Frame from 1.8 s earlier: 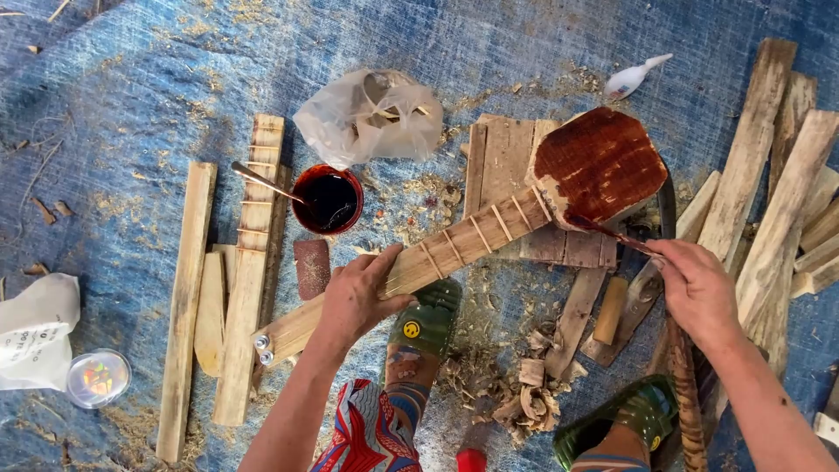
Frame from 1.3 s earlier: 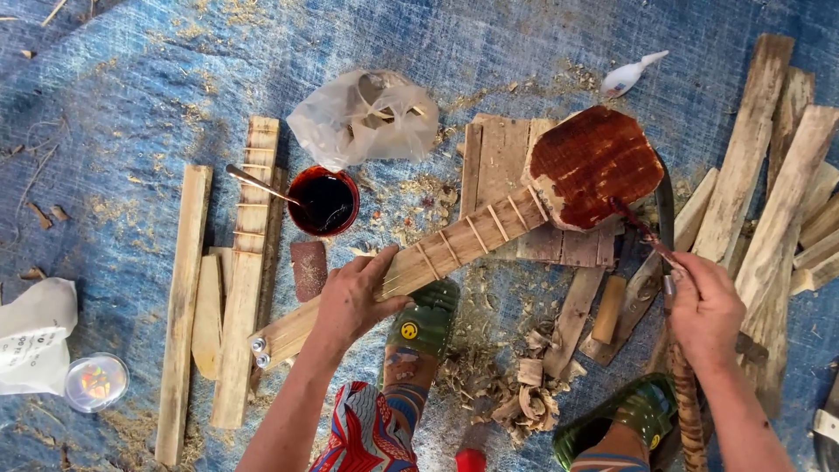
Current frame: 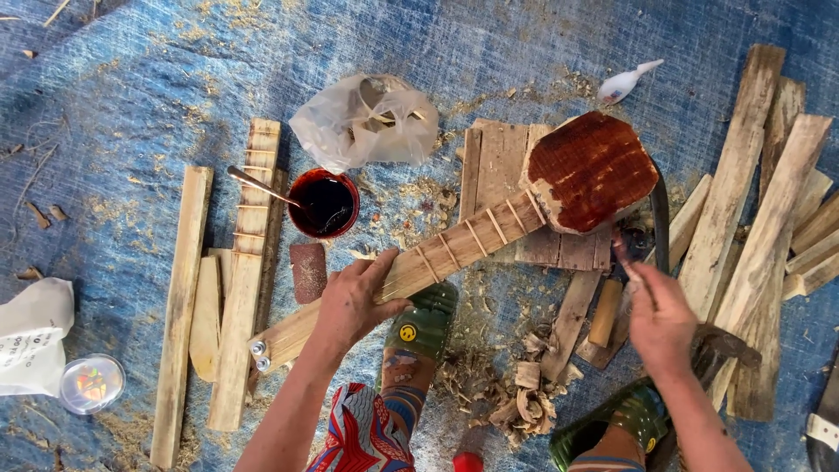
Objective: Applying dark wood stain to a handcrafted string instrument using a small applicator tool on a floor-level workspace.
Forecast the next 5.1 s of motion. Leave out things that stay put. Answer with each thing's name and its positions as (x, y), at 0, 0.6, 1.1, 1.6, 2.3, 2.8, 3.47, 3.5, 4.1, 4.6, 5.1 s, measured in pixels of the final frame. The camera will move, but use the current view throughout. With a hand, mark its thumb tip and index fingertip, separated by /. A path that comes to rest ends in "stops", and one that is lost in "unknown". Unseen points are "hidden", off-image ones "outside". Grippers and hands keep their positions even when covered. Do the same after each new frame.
stain-covered toothbrush: (633, 271) (627, 237) (628, 267) (409, 214) (368, 206) (372, 209) (512, 227) (531, 231) (588, 252) (586, 255) (577, 242)
right hand: (634, 282)/(631, 264) (641, 268)/(639, 248) (629, 276)/(627, 257) (451, 224)/(437, 214) (401, 214)/(380, 206) (399, 219)/(396, 215) (543, 256)/(531, 240) (563, 264)/(550, 246) (610, 286)/(611, 263) (609, 292)/(611, 271) (597, 270)/(597, 249)

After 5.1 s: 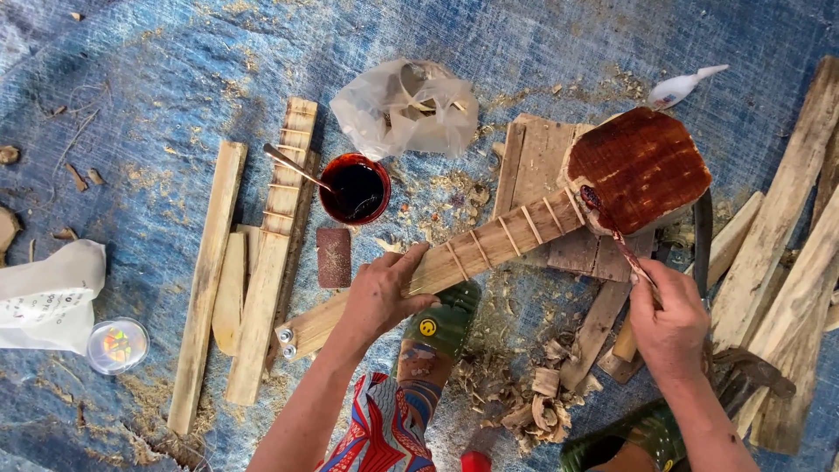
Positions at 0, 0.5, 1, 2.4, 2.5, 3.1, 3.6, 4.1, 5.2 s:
stain-covered toothbrush: (624, 249) (622, 246) (623, 241) (640, 234) (642, 241) (660, 221) (673, 216) (671, 225) (665, 237)
right hand: (643, 281)/(645, 258) (638, 278)/(644, 257) (646, 272)/(648, 252) (664, 268)/(665, 247) (659, 262)/(658, 242) (697, 245)/(689, 225) (707, 242)/(702, 225) (695, 258)/(697, 235) (702, 263)/(697, 244)

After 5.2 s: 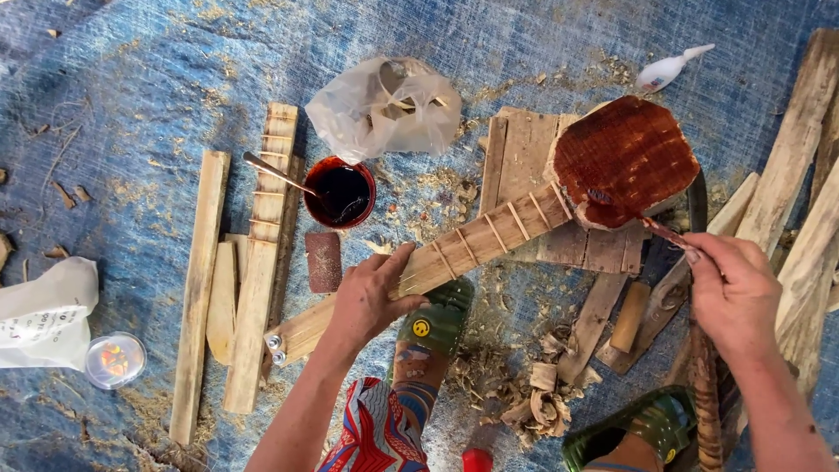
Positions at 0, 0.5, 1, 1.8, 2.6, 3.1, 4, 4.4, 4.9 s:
stain-covered toothbrush: (658, 229) (631, 256) (631, 270) (640, 270) (671, 251) (674, 242) (661, 216) (403, 200) (393, 192)
right hand: (696, 255)/(691, 236) (659, 285)/(660, 268) (653, 304)/(655, 282) (659, 307)/(661, 286) (688, 293)/(694, 274) (686, 280)/(693, 261) (678, 258)/(688, 238) (448, 206)/(437, 198) (420, 194)/(413, 191)

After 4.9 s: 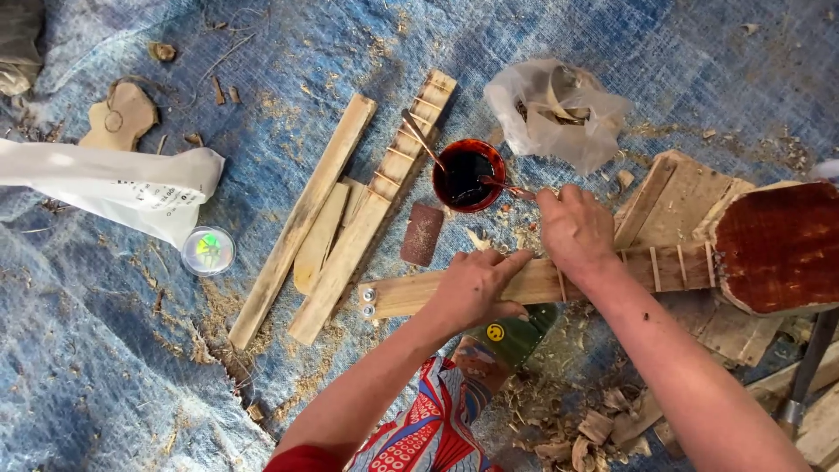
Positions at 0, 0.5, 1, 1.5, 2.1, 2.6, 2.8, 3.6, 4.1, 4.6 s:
stain-covered toothbrush: (523, 194) (530, 199) (670, 263) (837, 329) (823, 317) (795, 290) (784, 272) outside (831, 345) outside
right hand: (552, 205)/(543, 200) (554, 221)/(551, 215) (701, 313)/(696, 291) outside (832, 368)/outside (817, 345)/(826, 323) (812, 318)/(819, 299) outside outside outside

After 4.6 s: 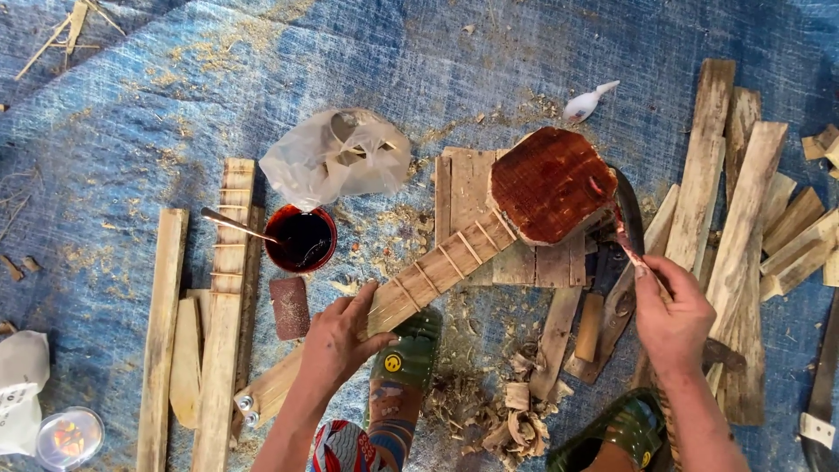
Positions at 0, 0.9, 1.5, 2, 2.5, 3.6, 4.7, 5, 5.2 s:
stain-covered toothbrush: (625, 243) (628, 259) (627, 266) (628, 267) (626, 238) (602, 209) (598, 226) (612, 256) (612, 246)
right hand: (643, 278)/(647, 256) (647, 293)/(651, 274) (644, 299)/(649, 281) (641, 299)/(645, 283) (641, 262)/(643, 249) (623, 232)/(621, 219) (614, 248)/(611, 236) (628, 280)/(627, 270) (631, 276)/(632, 259)

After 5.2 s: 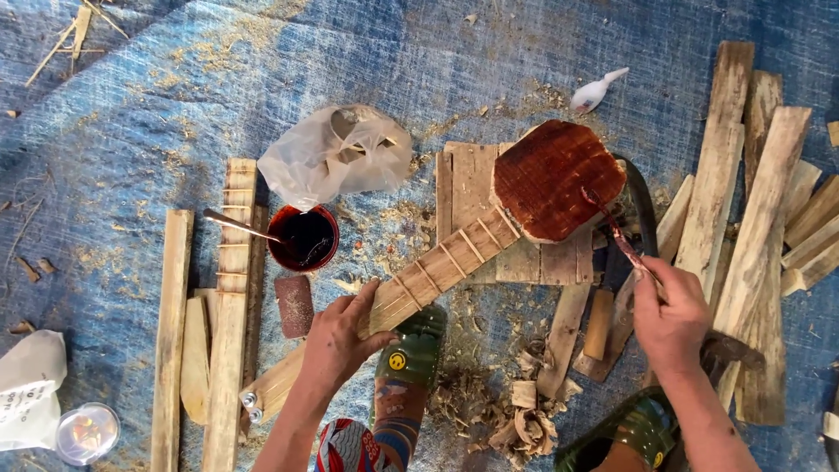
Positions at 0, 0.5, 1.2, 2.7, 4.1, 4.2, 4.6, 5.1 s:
stain-covered toothbrush: (625, 245) (624, 274) (628, 271) (612, 269) (681, 183) (706, 157) (783, 165) (695, 171)
left hand: (397, 339)/(375, 279) (399, 340)/(377, 278) (401, 341)/(379, 279) (398, 339)/(377, 281) outside outside outside/(510, 378) (434, 298)/(431, 235)
right hand: (646, 276)/(647, 259) (633, 284)/(630, 274) (641, 285)/(637, 275) (636, 298)/(630, 284) (672, 232)/(677, 226) (706, 219)/(711, 196) (796, 240)/(810, 184) (714, 227)/(713, 192)

